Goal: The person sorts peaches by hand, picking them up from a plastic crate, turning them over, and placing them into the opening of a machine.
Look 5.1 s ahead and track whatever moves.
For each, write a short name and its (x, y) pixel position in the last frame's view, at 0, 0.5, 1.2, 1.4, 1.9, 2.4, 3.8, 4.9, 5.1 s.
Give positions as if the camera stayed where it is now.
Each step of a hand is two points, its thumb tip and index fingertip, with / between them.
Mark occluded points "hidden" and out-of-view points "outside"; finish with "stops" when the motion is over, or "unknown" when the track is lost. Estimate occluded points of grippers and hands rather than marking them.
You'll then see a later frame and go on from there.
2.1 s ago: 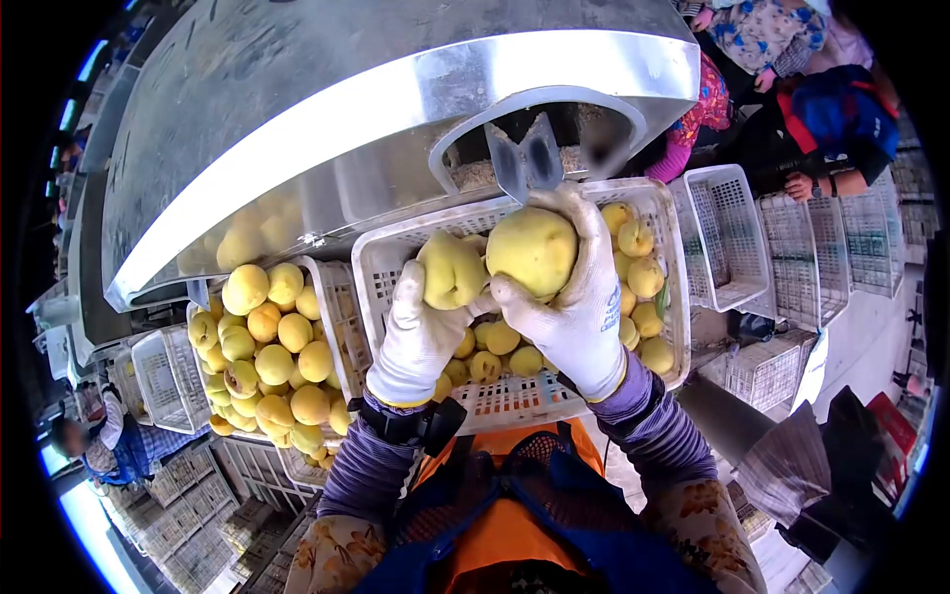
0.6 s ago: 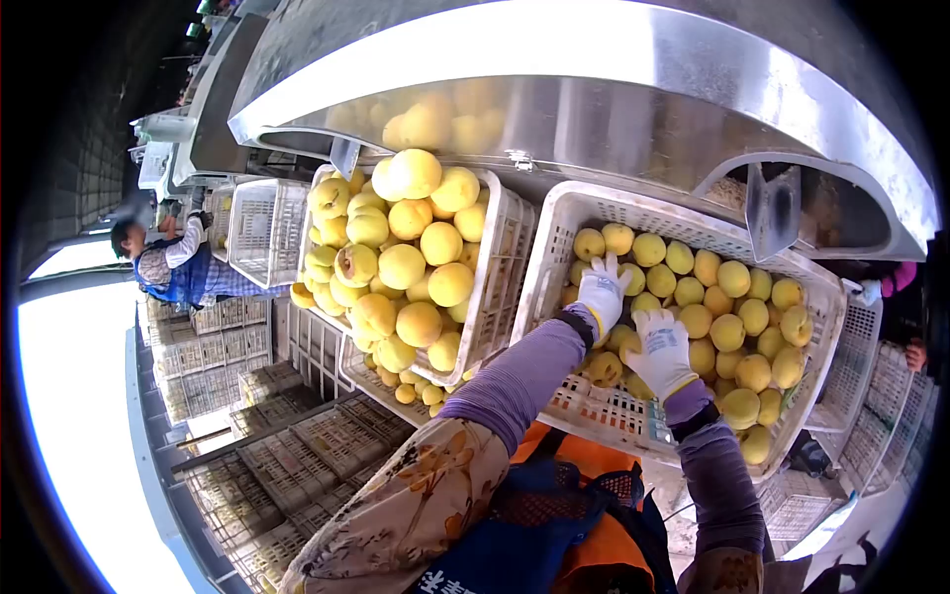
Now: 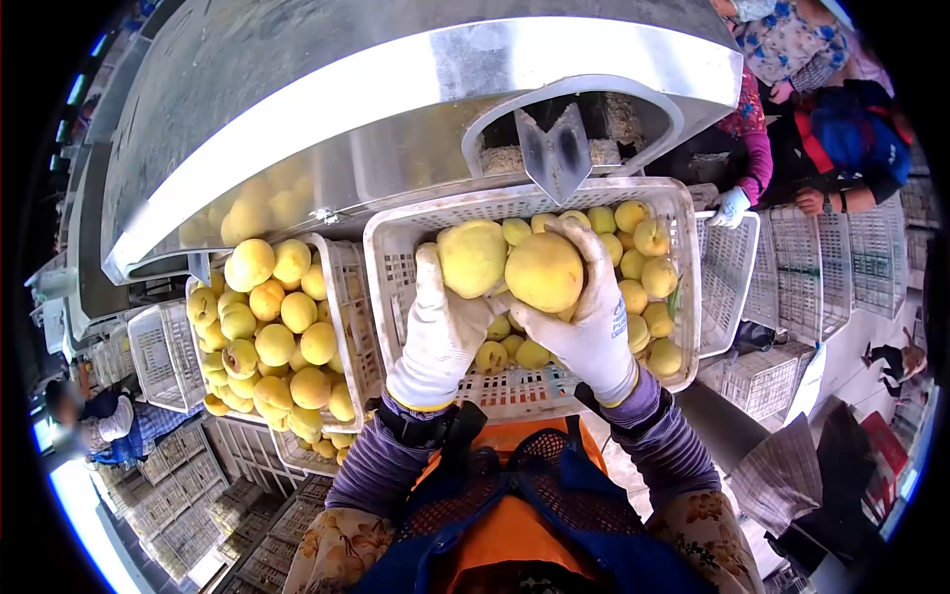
golden peach: (543, 272) (553, 140) hidden hidden hidden hidden hidden hidden hidden
pale yellow-green peach: (472, 257) (482, 231) (544, 123) hidden hidden hidden hidden hidden hidden
yellow peach: hidden hidden hidden hidden (531, 267) (560, 162) hidden hidden hidden
yellow-green peach: hidden hidden hidden hidden (476, 258) (492, 239) hidden hidden hidden
left hand: (415, 250)/(482, 226) (428, 224)/(489, 210) (437, 254)/(444, 235) (476, 287)/(453, 257) (486, 263)/(469, 249) (486, 243)/(495, 216) (562, 284)/(541, 253) (494, 259)/(484, 195) (492, 240)/(492, 173)
right hand: (515, 310)/(562, 225) (524, 144)/(582, 112) (522, 130)/(563, 96) (520, 101)/(556, 105) (526, 278)/(534, 247) (531, 172)/(586, 135) (567, 241)/(572, 216) (527, 117)/(583, 80) (520, 217)/(577, 131)

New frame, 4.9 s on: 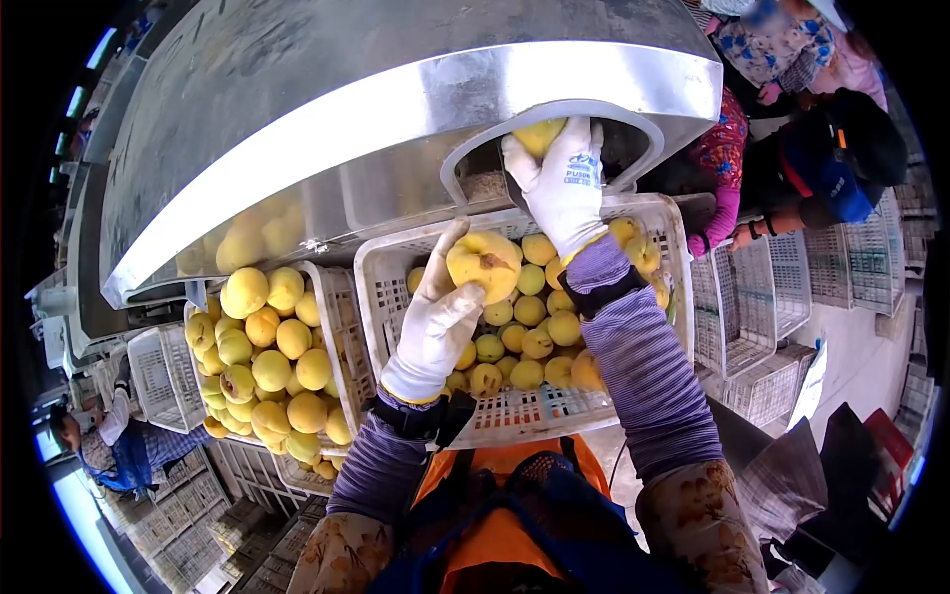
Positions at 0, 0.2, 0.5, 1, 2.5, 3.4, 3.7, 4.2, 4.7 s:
blemished golden peach: (484, 264) (488, 250) (531, 151) hidden hidden hidden hidden hidden hidden
greenish creased peach: hidden hidden hidden hidden (451, 288) (515, 273) (532, 148) hidden hidden
yellow-green peach: hidden hidden hidden hidden (470, 339) (479, 315) (484, 304) (519, 280) (533, 153)
left hand: (475, 290)/(466, 224) (470, 274)/(472, 202) (464, 278)/(455, 247) (515, 280)/(485, 288) (412, 281)/(468, 274) (508, 289)/(471, 230) (463, 260)/(426, 223) (479, 271)/(512, 242) (500, 276)/(485, 227)
right hand: (507, 143)/(562, 102) (497, 248)/(553, 157) (505, 167)/(556, 125) (538, 239)/(545, 229) (482, 309)/(511, 249) (476, 303)/(519, 229) (503, 157)/(555, 121) (492, 309)/(531, 234) (514, 169)/(558, 124)

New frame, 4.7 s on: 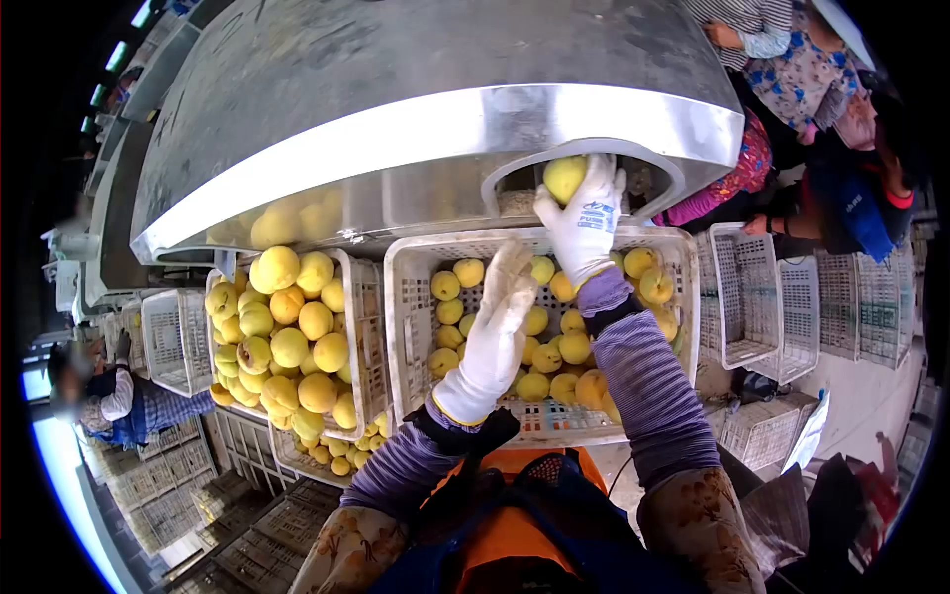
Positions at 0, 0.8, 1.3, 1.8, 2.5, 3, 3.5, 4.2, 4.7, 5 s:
creased yellow peach: hidden hidden (449, 320) (568, 176) hidden hidden hidden hidden hidden hidden
yellow peach with dark stem end: hidden (221, 289) (370, 297) (499, 292) (567, 197) hidden hidden hidden hidden hidden
pale yellow peach: (275, 269) (275, 269) (275, 269) (275, 269) (275, 269) (275, 269) (255, 299) (568, 186) hidden hidden
peach with brown split: (254, 355) (254, 355) (254, 355) (254, 355) (254, 355) (254, 353) (240, 360) (484, 299) (540, 271) (570, 184)
left hand: (524, 285)/(514, 240) (232, 299)/(215, 278) (332, 297)/(367, 253) (460, 265)/(491, 248) (455, 272)/(472, 259) (264, 366)/(229, 337) (242, 372)/(214, 346) (505, 342)/(469, 265) (515, 293)/(487, 220) (457, 313)/(436, 260)
right hand: (547, 191)/(591, 154) (282, 281)/(265, 261) (422, 349)/(463, 268) (536, 173)/(593, 152) (543, 213)/(596, 170) (338, 319)/(319, 308) (253, 323)/(235, 275) (536, 193)/(598, 169) (501, 305)/(570, 228) (543, 194)/(594, 163)

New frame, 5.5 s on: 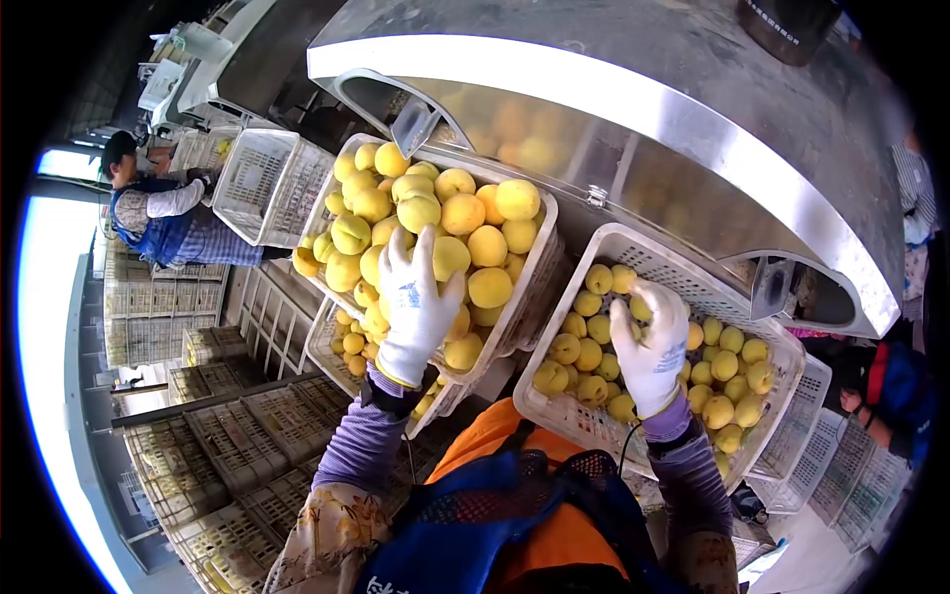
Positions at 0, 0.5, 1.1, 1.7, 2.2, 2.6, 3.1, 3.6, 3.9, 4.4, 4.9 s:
yellow peach: (517, 199) (549, 221) (778, 286) hidden hidden hidden hidden hidden hidden hidden hidden
pale yellow-green peach: (447, 258) (432, 215) (698, 322) (769, 285) hidden hidden hidden hidden hidden hidden hidden
orange-yellow peach: (463, 214) (463, 214) (463, 214) (463, 214) (463, 214) (467, 202) (784, 336) (796, 263) hidden hidden hidden
yellow-green peach: hidden hidden (449, 259) (449, 259) (449, 259) (424, 238) (746, 303) (734, 317) (767, 351) hidden hidden
left hand: (451, 276)/(428, 227) (446, 230)/(429, 187) (722, 375)/(729, 295) (702, 355)/(727, 284) (443, 292)/(440, 237) (445, 252)/(413, 215) (745, 286)/(747, 269) (720, 278)/(747, 308) (755, 296)/(758, 315) (626, 369)/(625, 316) (426, 311)/(367, 296)
right hand: (624, 304)/(637, 283) (525, 235)/(556, 185) (762, 279)/(805, 278) (769, 284)/(809, 282) (568, 281)/(575, 252) (463, 230)/(475, 182) (748, 338)/(823, 313) (782, 249)/(814, 251) (736, 366)/(802, 315) (788, 247)/(804, 247) (447, 330)/(434, 286)

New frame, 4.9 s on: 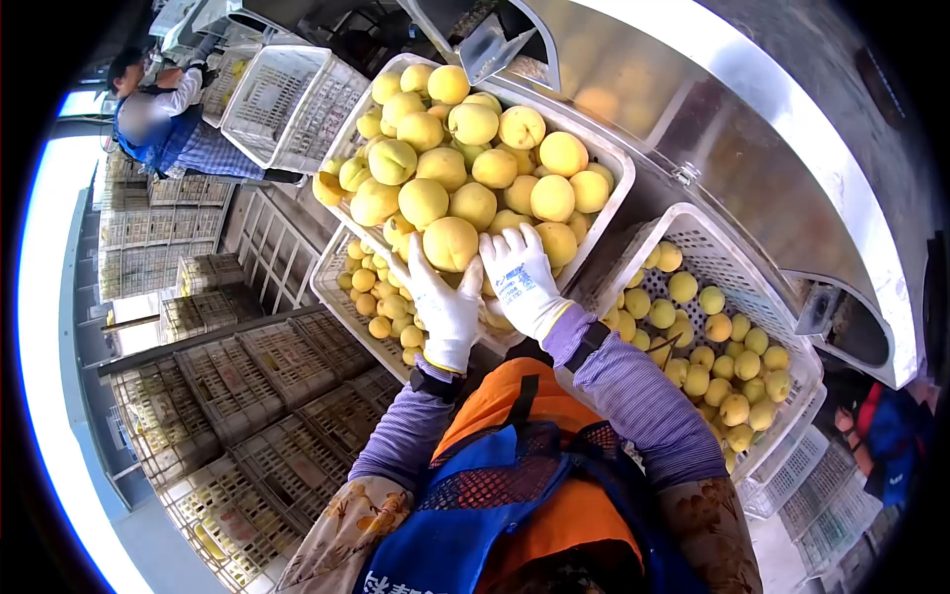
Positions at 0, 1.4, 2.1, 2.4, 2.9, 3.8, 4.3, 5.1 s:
golden peach: (450, 242) (801, 353) (829, 301) hidden hidden hidden hidden hidden
golden peach: hidden (557, 244) (557, 244) (557, 244) (546, 235) (835, 374) (828, 288) hidden
greenish creased peach: hidden (519, 275) (519, 275) (519, 275) (504, 271) (822, 351) (803, 332) hidden
left hand: (479, 262)/(411, 237) (814, 345)/(804, 313) (795, 339)/(791, 327) (721, 353)/(731, 313) (522, 291)/(489, 239) (823, 361)/(820, 332) (806, 305)/(802, 315) (724, 344)/(733, 295)
right hand: (495, 285)/(488, 234) (837, 276)/(847, 283) (815, 295)/(851, 306) (845, 281)/(861, 293) (520, 250)/(561, 220) (818, 378)/(863, 369) (823, 278)/(848, 287) (852, 285)/(858, 288)

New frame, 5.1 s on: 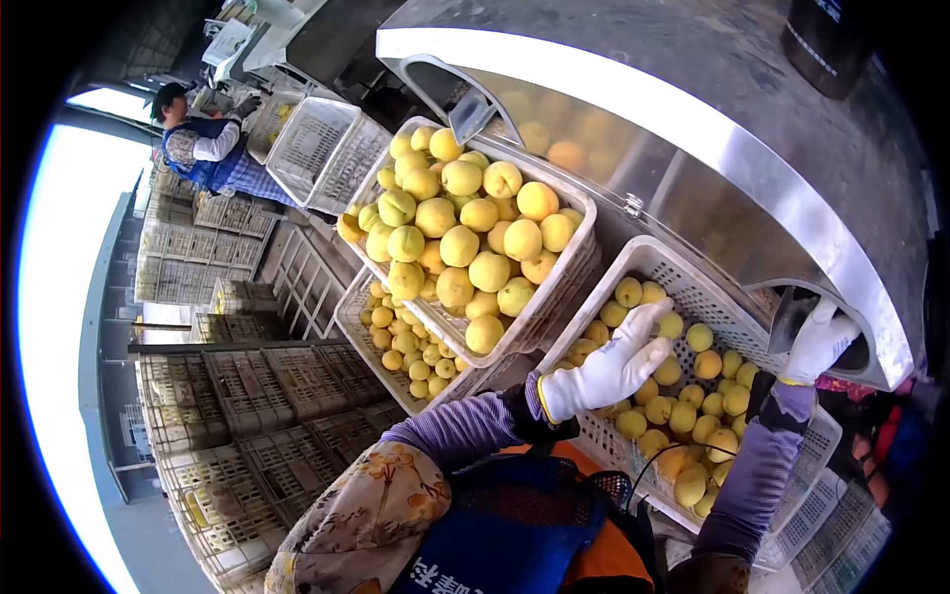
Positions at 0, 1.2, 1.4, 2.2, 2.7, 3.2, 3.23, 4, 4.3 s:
large yellow peach: hidden (539, 235) (727, 327) (809, 303) hidden hidden hidden hidden hidden
yellow-green peach: hidden (481, 243) (645, 281) (745, 354) (781, 383) (803, 305) (807, 303) hidden hidden
yellow peach: hidden (487, 308) (625, 362) (710, 400) (732, 398) (731, 362) (735, 360) (804, 311) hidden
left hand: (660, 352)/(667, 305) (468, 260)/(478, 223) (632, 305)/(635, 249) (748, 368)/(736, 306) (773, 364)/(772, 354) (747, 307)/(756, 319) (750, 310)/(756, 315) (739, 343)/(737, 309) (619, 315)/(601, 263)
right hand: (822, 288)/(833, 291) (514, 270)/(558, 201) (682, 339)/(774, 299) (795, 288)/(825, 294) (761, 421)/(805, 347) (791, 288)/(824, 303) (794, 286)/(826, 300) (790, 301)/(826, 311) (827, 287)/(834, 298)

